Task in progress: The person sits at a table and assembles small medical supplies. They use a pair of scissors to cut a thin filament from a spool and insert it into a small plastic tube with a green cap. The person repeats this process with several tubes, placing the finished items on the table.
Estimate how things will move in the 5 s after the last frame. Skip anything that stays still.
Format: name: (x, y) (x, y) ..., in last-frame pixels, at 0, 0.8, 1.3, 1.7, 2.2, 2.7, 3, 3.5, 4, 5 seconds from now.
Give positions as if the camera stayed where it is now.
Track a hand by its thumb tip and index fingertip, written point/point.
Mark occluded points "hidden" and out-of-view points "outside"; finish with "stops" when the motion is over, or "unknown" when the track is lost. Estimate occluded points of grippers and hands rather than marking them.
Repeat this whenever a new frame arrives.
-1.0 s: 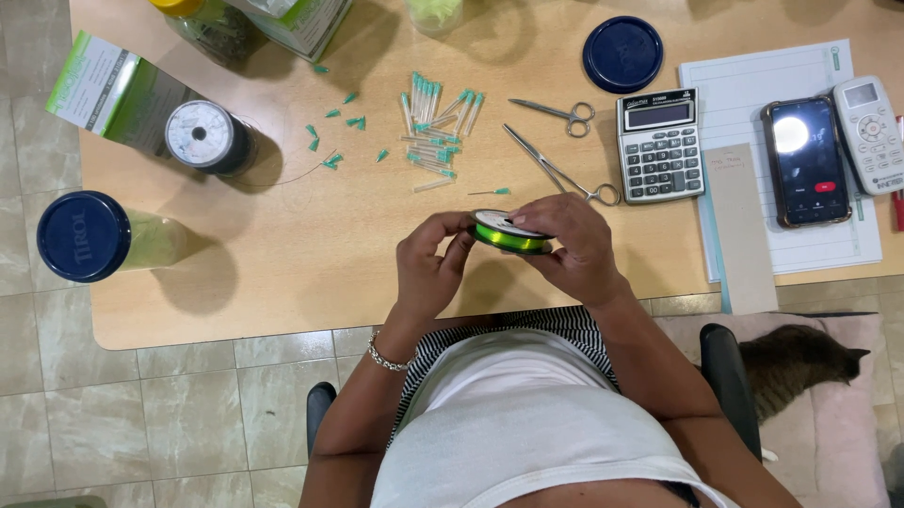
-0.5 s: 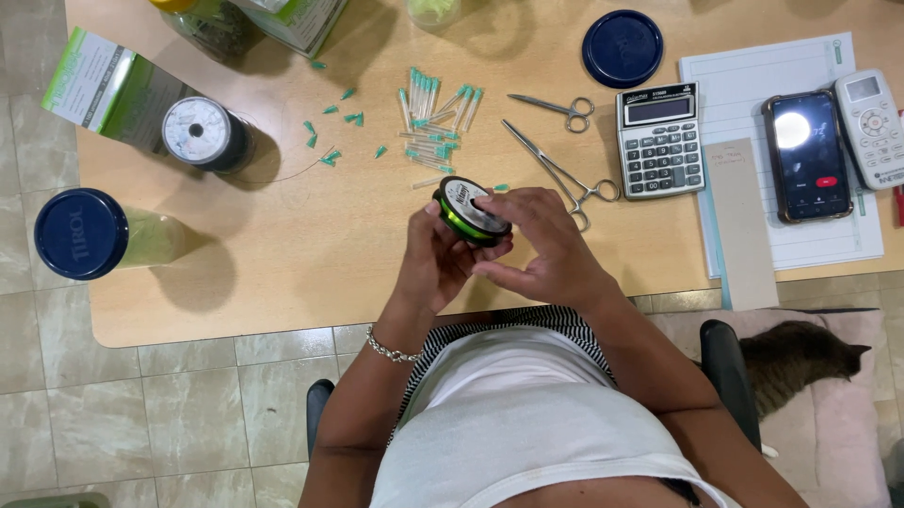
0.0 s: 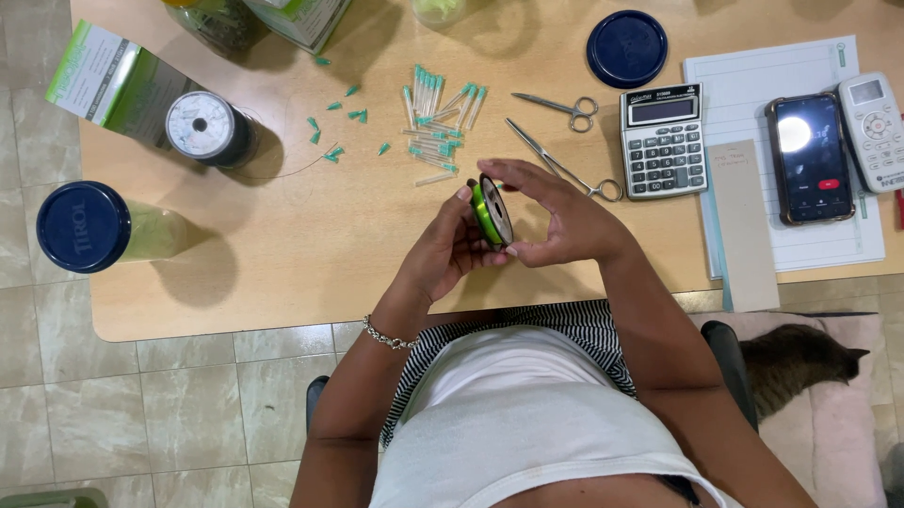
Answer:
black spool of green filament: (490, 212) (520, 195) (526, 201) (530, 207) (522, 209) (529, 217) (529, 221) (524, 223) (515, 218) (506, 213)
left hand: (466, 186)/(503, 221) (509, 236)/(479, 185) (496, 226)/(478, 189) (487, 223)/(488, 220) (479, 220)/(486, 215) (493, 223)/(488, 211) (484, 222)/(488, 227) (481, 227)/(490, 233) (481, 225)/(486, 229) (475, 231)/(479, 228)
right hand: (503, 250)/(485, 167) (533, 239)/(537, 147) (564, 228)/(539, 159) (577, 198)/(501, 174) (534, 207)/(541, 192) (520, 213)/(524, 204) (519, 215)/(524, 208) (524, 210)/(523, 210) (534, 212)/(522, 206) (526, 216)/(528, 209)

